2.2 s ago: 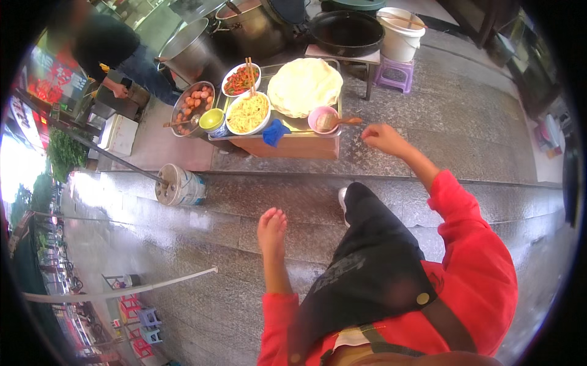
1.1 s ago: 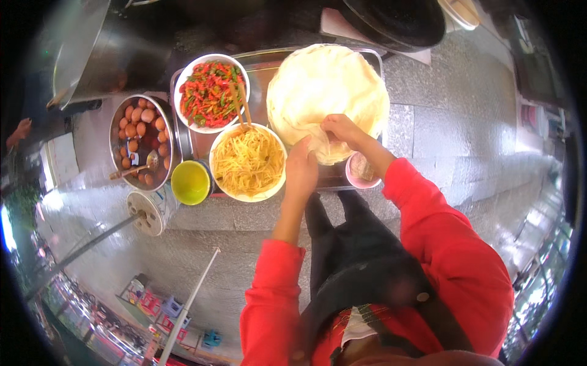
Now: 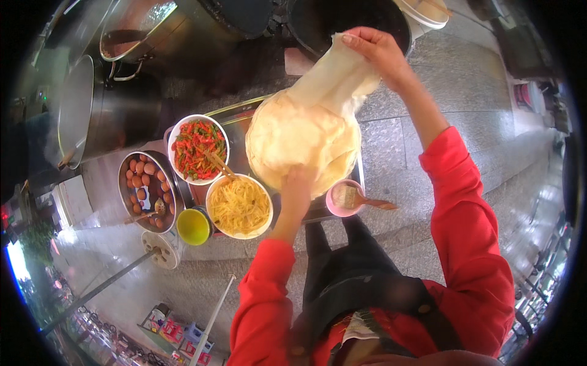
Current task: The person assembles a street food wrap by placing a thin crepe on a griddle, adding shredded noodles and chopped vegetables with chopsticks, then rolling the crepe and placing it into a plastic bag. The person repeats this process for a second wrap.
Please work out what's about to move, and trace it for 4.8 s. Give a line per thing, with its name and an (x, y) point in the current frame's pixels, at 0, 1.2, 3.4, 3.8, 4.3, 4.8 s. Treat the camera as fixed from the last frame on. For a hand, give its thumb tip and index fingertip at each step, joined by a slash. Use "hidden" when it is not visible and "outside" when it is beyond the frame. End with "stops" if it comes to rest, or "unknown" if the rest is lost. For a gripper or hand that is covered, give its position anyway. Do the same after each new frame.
thin round crepe: (328, 90) (352, 151) (294, 143) (297, 142) stops
left hand: (307, 181)/(313, 169) (243, 188)/(249, 172) (342, 158)/(340, 155) (342, 158)/(342, 159) (363, 179)/(361, 168) (320, 251)/(315, 242)
right hand: (345, 39)/(341, 41) (408, 98)/(397, 92) (334, 110)/(336, 107) (341, 108)/(343, 107) (375, 120)/(377, 121) (423, 199)/(427, 196)

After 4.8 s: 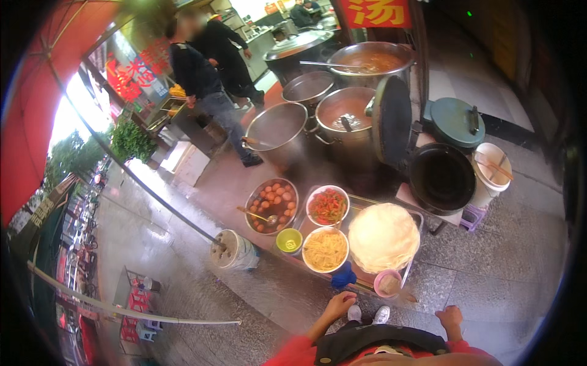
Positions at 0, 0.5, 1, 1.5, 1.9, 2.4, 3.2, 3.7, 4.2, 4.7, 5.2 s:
thin round crepe: (383, 237) (383, 237) (383, 237) (383, 237) (383, 237) (383, 237) (383, 237) (382, 236) (386, 237) (381, 238) (451, 193)
left hand: (354, 299)/(354, 295) (326, 295)/(326, 291) (304, 297)/(304, 293) (297, 352)/(296, 348) outside outside (266, 356)/(268, 355) (320, 303)/(321, 301) (384, 266)/(382, 260) (384, 252)/(378, 249) (431, 172)/(430, 173)
right hand: (440, 313)/(444, 314) (438, 295)/(437, 295) (426, 276)/(426, 277) (398, 269)/(400, 272) (382, 274)/(382, 277) (329, 281)/(327, 280) (352, 295)/(351, 293) (409, 257)/(403, 256) (404, 250)/(404, 251) (398, 226)/(399, 226) (464, 142)/(464, 143)

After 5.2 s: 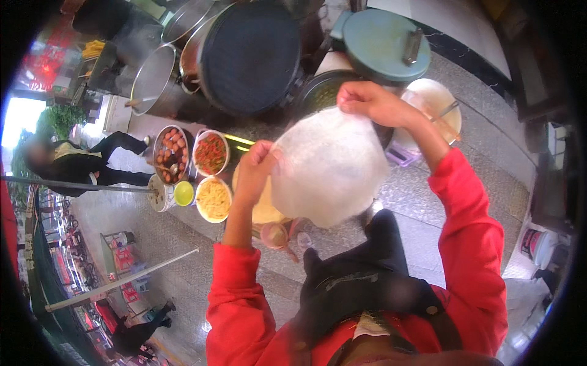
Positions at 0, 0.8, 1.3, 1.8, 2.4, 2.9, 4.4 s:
thin round crepe: (328, 167) (344, 124) stops
white bowl of shredded noodles: (214, 199) (214, 199) (213, 202) (216, 210) (291, 157) (332, 119) (322, 133)
pair of wooden chopsticks: (214, 177) (214, 177) (214, 177) (224, 183) (301, 120) (336, 26) (381, 67)
left hand: (277, 153)/(278, 152) (348, 172)/(349, 166) (236, 218)/(237, 214) (240, 229)/(238, 221) (298, 190)/(296, 186) (333, 160)/(319, 150) (320, 171)/(306, 163)
right hand: (344, 108)/(347, 109) (380, 150)/(380, 152) (324, 182)/(326, 183) (309, 200)/(310, 191) (339, 151)/(339, 148) (361, 97)/(352, 94) (384, 108)/(380, 105)

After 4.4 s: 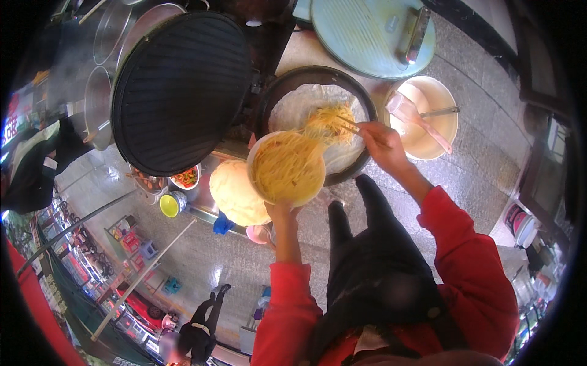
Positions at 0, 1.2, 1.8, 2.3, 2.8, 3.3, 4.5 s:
white bowl of shredded noodles: (286, 169) (288, 163) (284, 167) (277, 177) (268, 186) (278, 181) (277, 202)
pair of wooden chopsticks: (360, 129) (349, 173) (347, 145) (356, 131) (325, 141) (370, 107) (344, 118)
left hand: (289, 200)/(276, 182) (288, 184)/(281, 181) (285, 184)/(278, 179) (285, 208)/(269, 194) (278, 219)/(264, 206) (287, 211)/(275, 200) (299, 229)/(291, 214)
right hand: (363, 135)/(358, 128) (353, 167)/(348, 167) (358, 143)/(351, 142) (357, 129)/(353, 126) (330, 143)/(327, 141) (382, 93)/(375, 97) (350, 107)/(347, 110)

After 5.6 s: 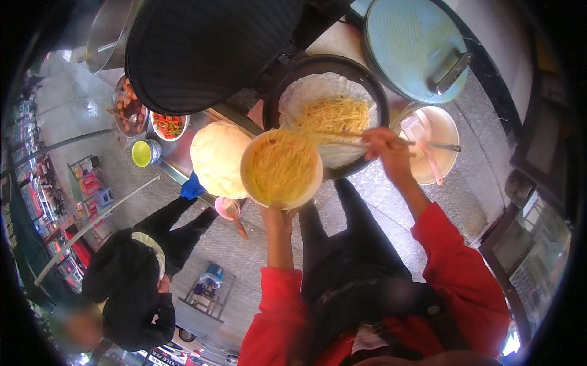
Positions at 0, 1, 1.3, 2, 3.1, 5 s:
white bowl of shredded noodles: (282, 169) (303, 165) (315, 154) (213, 193) (174, 162) (174, 162)
pair of wooden chopsticks: (362, 138) (361, 138) (366, 154) (226, 216) (185, 111) (360, 123)
left hand: (284, 203)/(273, 184) (300, 199)/(299, 180) (313, 192)/(306, 167) (235, 219)/(235, 197) (191, 178)/(194, 168) (261, 210)/(263, 197)
right hand: (368, 139)/(363, 138) (368, 134)/(359, 130) (385, 154)/(376, 150) (226, 215)/(217, 213) (184, 101)/(186, 102) (372, 113)/(366, 116)

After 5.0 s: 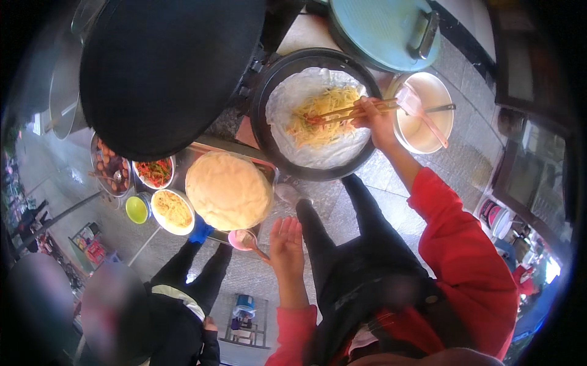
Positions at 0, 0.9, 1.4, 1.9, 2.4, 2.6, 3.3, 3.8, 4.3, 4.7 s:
pair of wooden chopsticks: (356, 111) (353, 115) (382, 112) (319, 103) (328, 116) (231, 171) (176, 202) hidden hidden hidden
left hand: (283, 234)/(279, 219) (291, 225)/(287, 214) (294, 225)/(290, 213) (286, 233)/(282, 220) (270, 245)/(266, 232) (256, 253)/(253, 240) (234, 254)/(233, 242) (271, 224)/(269, 213) (275, 193)/(272, 184) (281, 171)/(274, 160)
right hand: (364, 98)/(359, 103) (359, 104)/(353, 110) (382, 105)/(379, 109) (325, 96)/(325, 100) (333, 110)/(334, 110) (237, 162)/(236, 156) (275, 150)/(279, 145) (289, 139)/(293, 136) (276, 139)/(275, 132) (308, 123)/(308, 118)

